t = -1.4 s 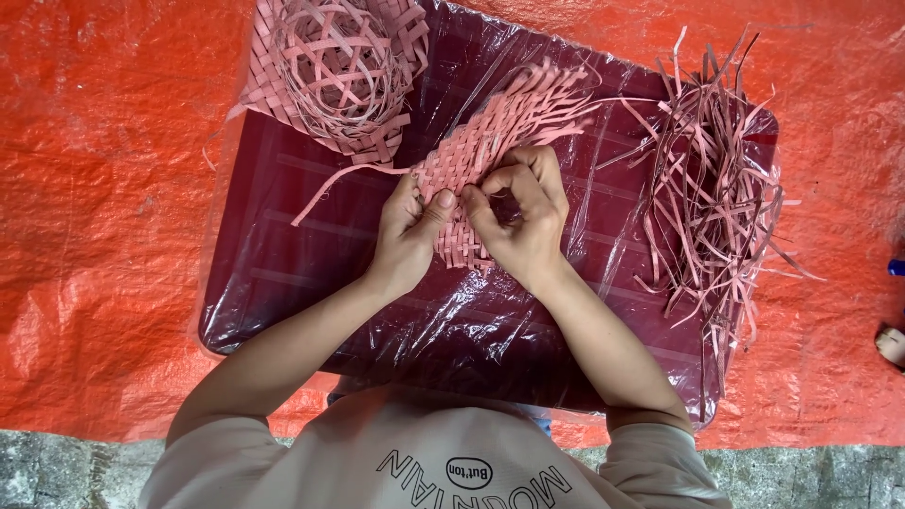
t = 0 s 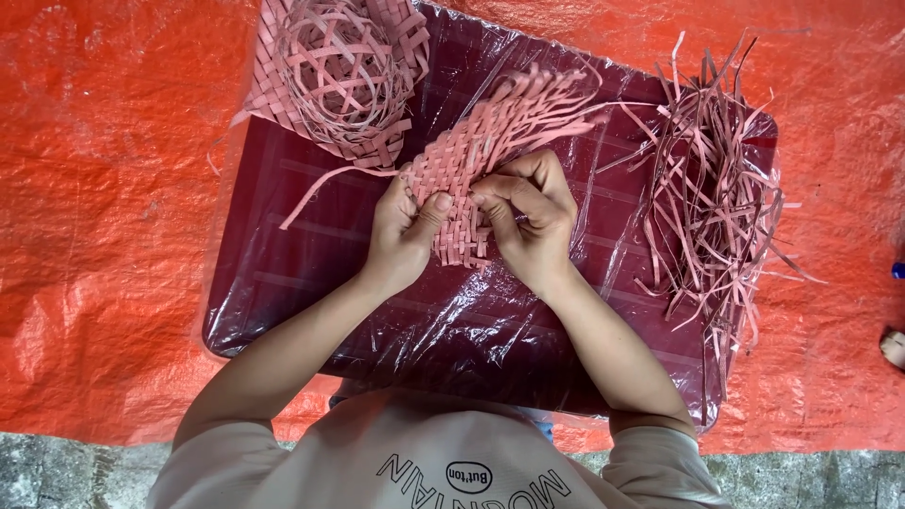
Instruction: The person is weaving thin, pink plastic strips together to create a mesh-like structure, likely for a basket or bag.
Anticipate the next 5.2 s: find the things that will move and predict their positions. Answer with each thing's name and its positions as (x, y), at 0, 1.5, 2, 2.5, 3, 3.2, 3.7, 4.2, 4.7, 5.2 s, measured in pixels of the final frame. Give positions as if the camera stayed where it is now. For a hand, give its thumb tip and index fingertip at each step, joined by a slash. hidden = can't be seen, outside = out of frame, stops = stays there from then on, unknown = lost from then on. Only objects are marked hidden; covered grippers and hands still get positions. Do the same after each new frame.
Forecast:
pink woven strip panel: (478, 160) (479, 152) (478, 152) (475, 150) (483, 160) (481, 161) (478, 165) (478, 164) (482, 171) (493, 181)
left hand: (437, 200)/(434, 178) (455, 187)/(451, 169) (444, 194)/(434, 208) (453, 195)/(453, 168) (463, 200)/(466, 188) (467, 191)/(470, 186) (459, 189)/(461, 206) (459, 181)/(463, 195) (469, 196)/(478, 199) (484, 208)/(489, 220)
right hand: (478, 186)/(474, 194) (477, 186)/(482, 188) (479, 184)/(477, 191) (475, 189)/(485, 177) (473, 189)/(467, 188) (471, 190)/(467, 195) (472, 194)/(476, 193) (472, 193)/(475, 194) (482, 197)/(476, 200) (490, 204)/(489, 217)

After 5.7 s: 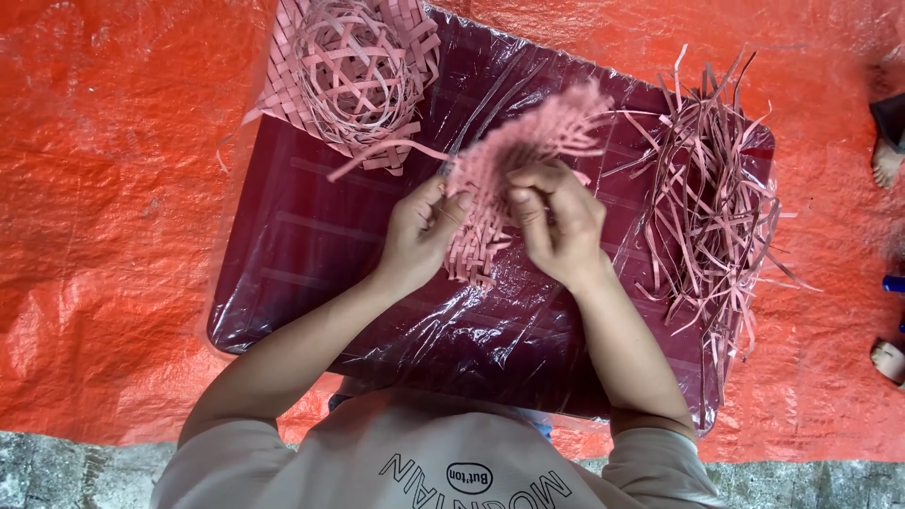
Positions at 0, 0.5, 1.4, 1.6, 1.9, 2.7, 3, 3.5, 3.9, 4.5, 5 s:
pink woven strip panel: (489, 170) (474, 155) (442, 139) (444, 140) (455, 152) (489, 200) (482, 207) (496, 215) (456, 156) (456, 140) (470, 180)
left hand: (469, 201)/(478, 197) (457, 184)/(455, 179) (444, 180)/(422, 165) (459, 183)/(426, 174) (467, 182)/(446, 167) (480, 228)/(478, 183) (469, 238)/(474, 172) (490, 236)/(489, 201) (429, 171)/(426, 155) (415, 166)/(418, 180) (441, 183)/(443, 187)
right hand: (522, 188)/(515, 185) (474, 201)/(486, 186) (523, 174)/(525, 160) (521, 173)/(526, 158) (509, 185)/(509, 179) (477, 211)/(474, 211) (481, 227)/(467, 220) (506, 205)/(497, 203) (533, 218)/(531, 197) (507, 186)/(507, 152) (493, 201)/(492, 204)

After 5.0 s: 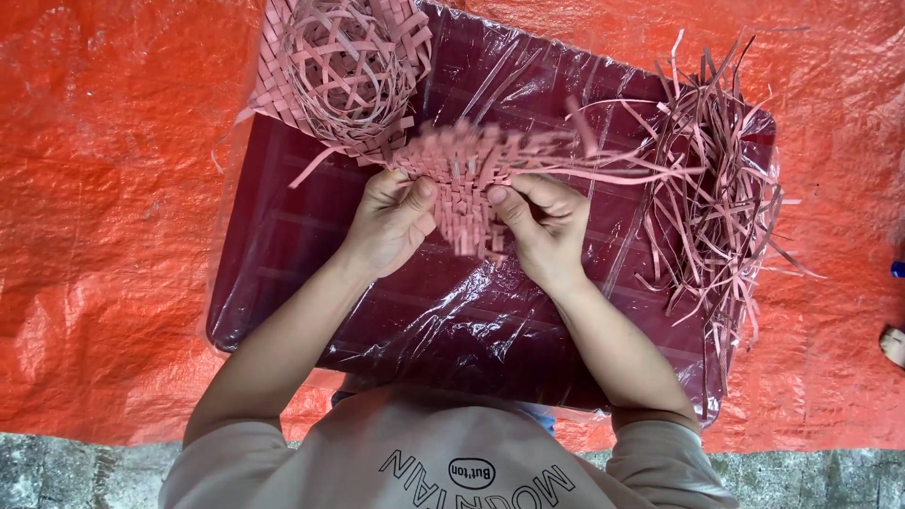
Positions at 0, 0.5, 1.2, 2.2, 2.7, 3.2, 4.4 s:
pink woven strip panel: (464, 173) (473, 214) (462, 182) (458, 173) (459, 176) (466, 176) (466, 169)
left hand: (435, 176)/(437, 180) (389, 166)/(477, 162) (449, 202)/(449, 151) (451, 191)/(445, 158) (451, 200)/(442, 161) (456, 204)/(445, 157) (454, 200)/(449, 168)
right hand: (487, 193)/(487, 197) (528, 206)/(522, 188) (504, 210)/(499, 214) (505, 197)/(510, 211) (504, 196)/(503, 211) (494, 188)/(500, 209) (484, 183)/(494, 201)

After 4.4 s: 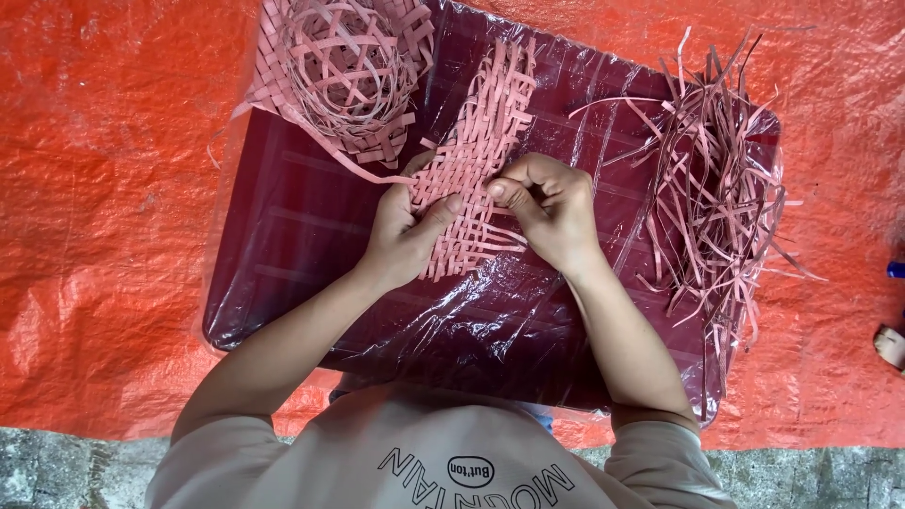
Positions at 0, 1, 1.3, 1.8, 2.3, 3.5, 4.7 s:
pink woven strip panel: (470, 167) (462, 162) (469, 162) (470, 168) (491, 188) (473, 187) (474, 182)
left hand: (456, 198)/(452, 166) (446, 199)/(440, 179) (439, 200)/(438, 185) (464, 187)/(464, 178) (480, 216)/(486, 218) (463, 208)/(466, 193) (459, 191)/(454, 209)
right hand: (488, 181)/(498, 200) (513, 170)/(512, 177) (502, 187)/(510, 188) (479, 185)/(494, 177) (480, 207)/(483, 209) (525, 197)/(503, 205) (492, 187)/(502, 206)

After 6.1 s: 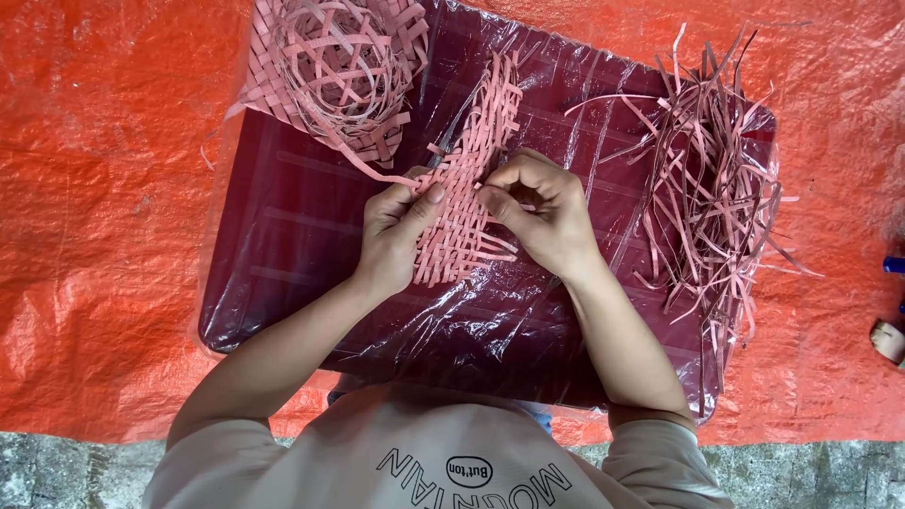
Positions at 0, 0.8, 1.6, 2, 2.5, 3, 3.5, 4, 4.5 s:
pink woven strip panel: (465, 177) (465, 169) (471, 169) (464, 164) (469, 169) (469, 169) (462, 169) (468, 178) (484, 223)
left hand: (440, 195)/(439, 215) (438, 192)/(442, 201) (451, 188)/(448, 215) (439, 184)/(433, 215) (455, 194)/(429, 236) (452, 193)/(437, 231) (437, 187)/(425, 221) (444, 197)/(446, 212) (470, 218)/(482, 216)
right hand: (480, 190)/(485, 197) (475, 190)/(481, 206) (470, 209)/(488, 206) (484, 207)/(483, 199) (483, 193)/(487, 196) (491, 192)/(492, 195) (486, 206)/(488, 201) (484, 192)/(490, 195) (485, 202)/(472, 194)

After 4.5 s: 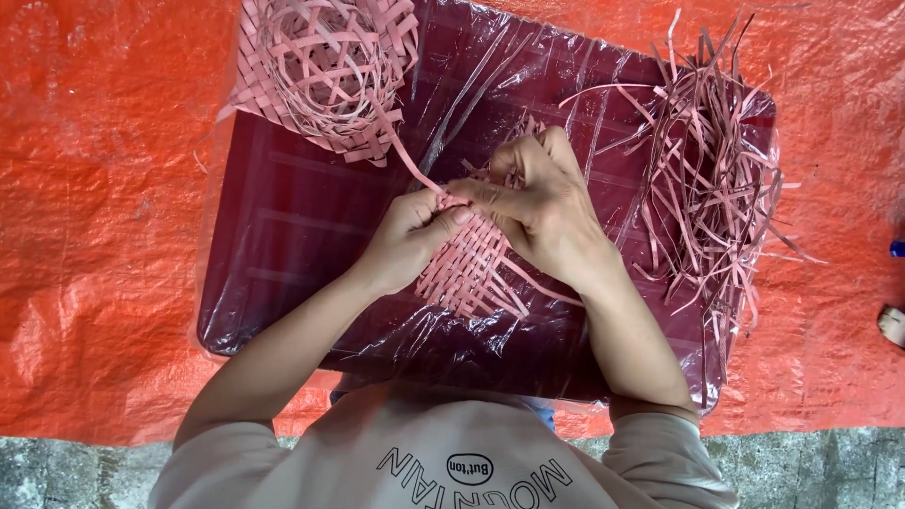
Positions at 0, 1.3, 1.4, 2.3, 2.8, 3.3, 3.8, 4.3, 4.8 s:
pink woven strip panel: (481, 219) (482, 198) (480, 198) (470, 188) (474, 185) (471, 180) (476, 181) (475, 172) (480, 173)
left hand: (467, 214)/(479, 212) (484, 204)/(475, 216) (484, 199)/(480, 214) (444, 192)/(451, 202) (454, 203)/(459, 204) (452, 200)/(455, 207) (452, 209)/(462, 191) (438, 190)/(448, 204) (439, 193)/(445, 212)
right hand: (481, 198)/(467, 190) (467, 192)/(455, 169) (465, 194)/(446, 174) (480, 196)/(489, 205) (486, 198)/(493, 205) (478, 186)/(485, 203) (482, 195)/(493, 206) (471, 190)/(476, 204) (461, 203)/(473, 210)

